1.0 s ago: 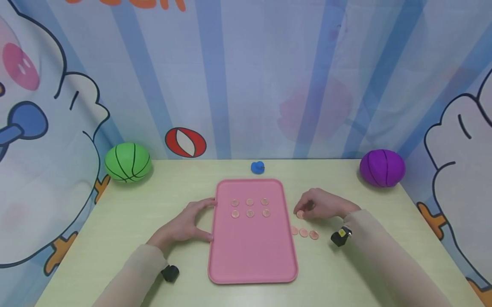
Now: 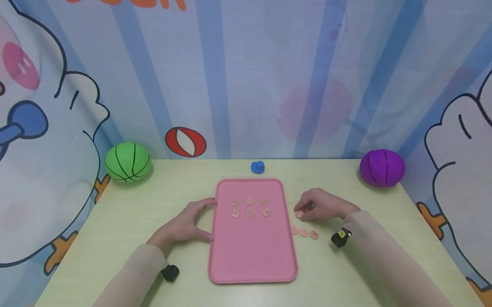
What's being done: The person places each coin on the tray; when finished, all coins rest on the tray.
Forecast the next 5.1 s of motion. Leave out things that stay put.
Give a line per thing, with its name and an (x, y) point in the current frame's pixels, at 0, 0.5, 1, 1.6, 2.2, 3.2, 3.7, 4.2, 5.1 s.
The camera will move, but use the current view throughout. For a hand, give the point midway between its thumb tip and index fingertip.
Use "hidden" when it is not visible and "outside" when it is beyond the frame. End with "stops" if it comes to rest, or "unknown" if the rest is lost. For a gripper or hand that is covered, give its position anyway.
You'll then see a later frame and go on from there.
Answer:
copper coin: (298, 214) (294, 209) (283, 206) (262, 211) (244, 220) (238, 225) stops
right hand: (293, 210) (288, 205) (278, 203) (259, 207) (241, 216) (237, 218) (236, 220) (241, 216) (290, 213)

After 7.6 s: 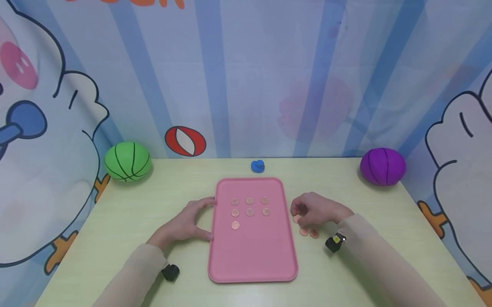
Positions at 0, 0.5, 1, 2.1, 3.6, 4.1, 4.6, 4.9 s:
copper coin: (297, 218) (297, 216) (298, 214) (299, 215) (272, 212) (256, 221) (253, 225) (253, 225)
right hand: (292, 215) (293, 210) (292, 211) (293, 211) (267, 208) (254, 216) stops

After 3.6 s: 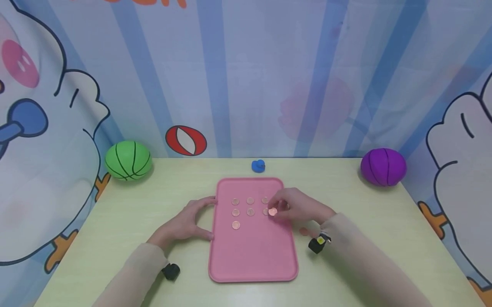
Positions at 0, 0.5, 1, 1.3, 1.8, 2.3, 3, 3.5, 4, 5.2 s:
copper coin: (272, 211) (257, 221) (253, 225) stops
right hand: (268, 208) (254, 216) (252, 220) (252, 219) (251, 218) (250, 218) (283, 209) (298, 223) stops

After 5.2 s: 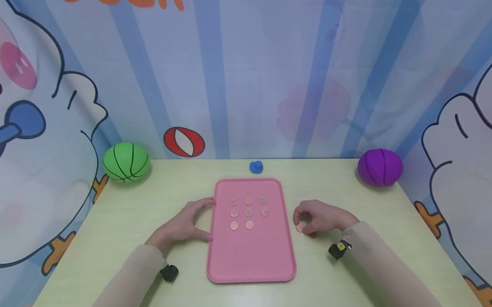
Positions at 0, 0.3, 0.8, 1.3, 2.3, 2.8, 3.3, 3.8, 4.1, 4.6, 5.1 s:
copper coin: (300, 228) (299, 228) (298, 226) (298, 223) (298, 223) (297, 222) (289, 216) (275, 216) (269, 220) (269, 223) (268, 224)
right hand: (295, 222) (294, 222) (295, 222) (292, 220) (292, 219) (292, 218) (284, 211) (271, 212) (265, 216) stops

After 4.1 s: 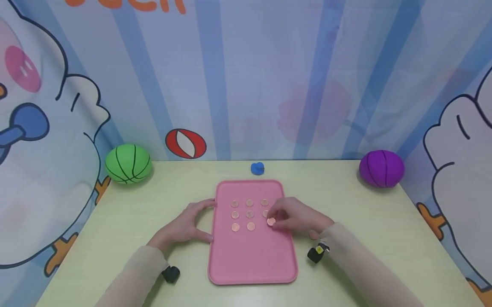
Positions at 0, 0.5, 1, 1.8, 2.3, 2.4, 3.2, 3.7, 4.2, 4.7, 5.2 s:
right hand: (267, 217) (266, 219) (267, 220) (265, 220) (270, 216) (273, 215) (306, 227) stops

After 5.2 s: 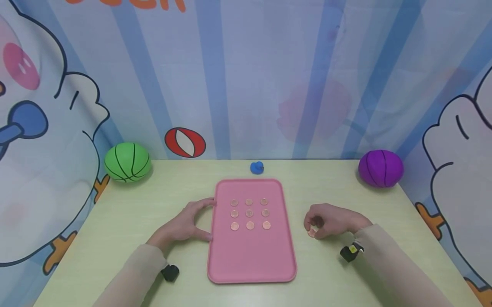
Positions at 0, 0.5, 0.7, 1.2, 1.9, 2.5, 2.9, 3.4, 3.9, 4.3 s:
copper coin: (311, 233) (312, 233) (312, 232) (310, 231) (308, 227) (306, 227) (306, 227) (300, 224) (282, 219) (262, 224)
right hand: (307, 228) (307, 227) (306, 228) (305, 225) (301, 223) (300, 222) (299, 222) (294, 219) (277, 215) (258, 220)

